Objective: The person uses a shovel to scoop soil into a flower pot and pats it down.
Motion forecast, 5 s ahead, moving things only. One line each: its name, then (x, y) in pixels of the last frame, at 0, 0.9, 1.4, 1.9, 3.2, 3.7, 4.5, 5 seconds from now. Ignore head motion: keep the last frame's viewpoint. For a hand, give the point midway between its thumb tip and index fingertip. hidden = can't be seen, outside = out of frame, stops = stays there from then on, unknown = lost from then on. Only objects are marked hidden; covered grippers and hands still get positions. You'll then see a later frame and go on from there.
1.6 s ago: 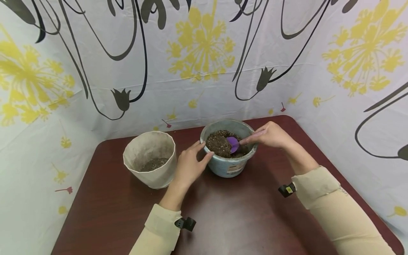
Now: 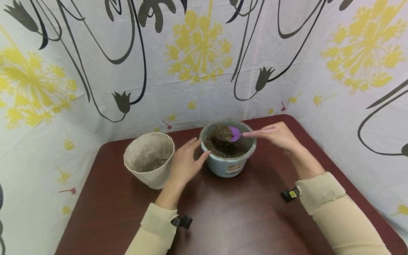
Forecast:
purple shovel with pink handle: (240, 135) (215, 132) (192, 133) (171, 141) (184, 130) (213, 125) (229, 137) (243, 132)
left hand: (209, 146) (178, 145) (160, 150) (139, 161) (142, 160) (166, 152) (210, 144) (211, 144)
right hand: (253, 133) (229, 129) (205, 131) (184, 138) (201, 132) (230, 127) (242, 137) (258, 134)

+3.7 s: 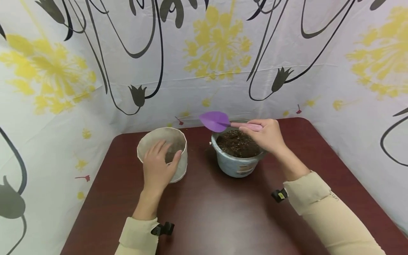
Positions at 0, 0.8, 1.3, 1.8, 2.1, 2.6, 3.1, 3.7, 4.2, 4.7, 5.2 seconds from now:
purple shovel with pink handle: (228, 124) (244, 137) (259, 133) (257, 141) (259, 140) (250, 146) (249, 145) (254, 141) (256, 139) (256, 136) (246, 131)
left hand: (180, 148) (224, 143) (224, 143) (224, 143) (224, 143) (224, 143) (224, 143) (224, 143) (224, 143) (218, 142) (203, 137)
right hand: (246, 127) (258, 138) (275, 135) (274, 137) (271, 140) (261, 141) (259, 140) (268, 139) (270, 139) (270, 135) (260, 129)

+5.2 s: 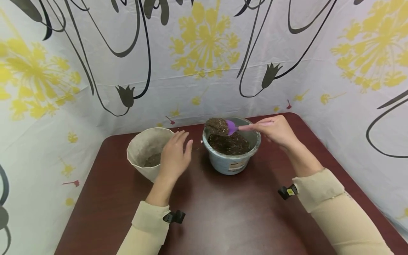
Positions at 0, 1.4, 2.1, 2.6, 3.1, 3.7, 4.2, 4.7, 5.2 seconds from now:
purple shovel with pink handle: (236, 128) (179, 135) (171, 137) (182, 128) (208, 125) (233, 130) (235, 143) (237, 139) (245, 127)
left hand: (194, 136) (144, 153) (141, 157) (142, 154) (160, 147) (192, 139) (215, 145) stops
right hand: (250, 126) (192, 134) (188, 141) (197, 131) (224, 128) (249, 131) (249, 143) (252, 141) (260, 133)

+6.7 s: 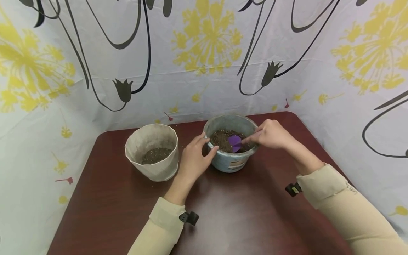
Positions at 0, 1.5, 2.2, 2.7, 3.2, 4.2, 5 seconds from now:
purple shovel with pink handle: (240, 142) (239, 139) (250, 136) (250, 135) (246, 130) (214, 125) (178, 129)
right hand: (250, 142) (251, 139) (263, 137) (263, 134) (258, 130) (235, 129) (191, 129)

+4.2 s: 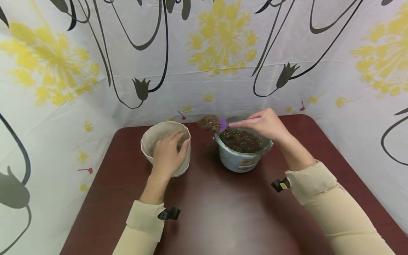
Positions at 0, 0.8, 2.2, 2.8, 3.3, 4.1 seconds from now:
purple shovel with pink handle: (226, 125) (192, 127) (196, 119) (218, 114) (234, 117) (255, 131)
left hand: (190, 137) (159, 146) (157, 150) (169, 144) (194, 138) (226, 139)
right hand: (247, 129) (204, 128) (212, 124) (233, 121) (249, 125) (271, 133)

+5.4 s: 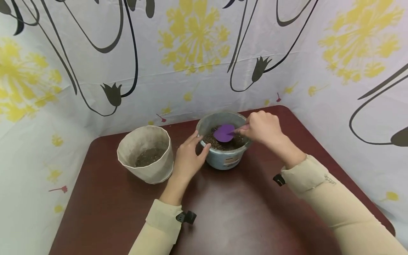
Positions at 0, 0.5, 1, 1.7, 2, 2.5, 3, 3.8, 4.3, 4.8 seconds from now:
purple shovel with pink handle: (233, 132) (242, 121) (241, 131) (231, 140) (230, 140) (231, 137) (236, 133) (243, 131) stops
right hand: (246, 131) (253, 123) (254, 132) (246, 140) (245, 141) (242, 137) (250, 132) (257, 130) stops

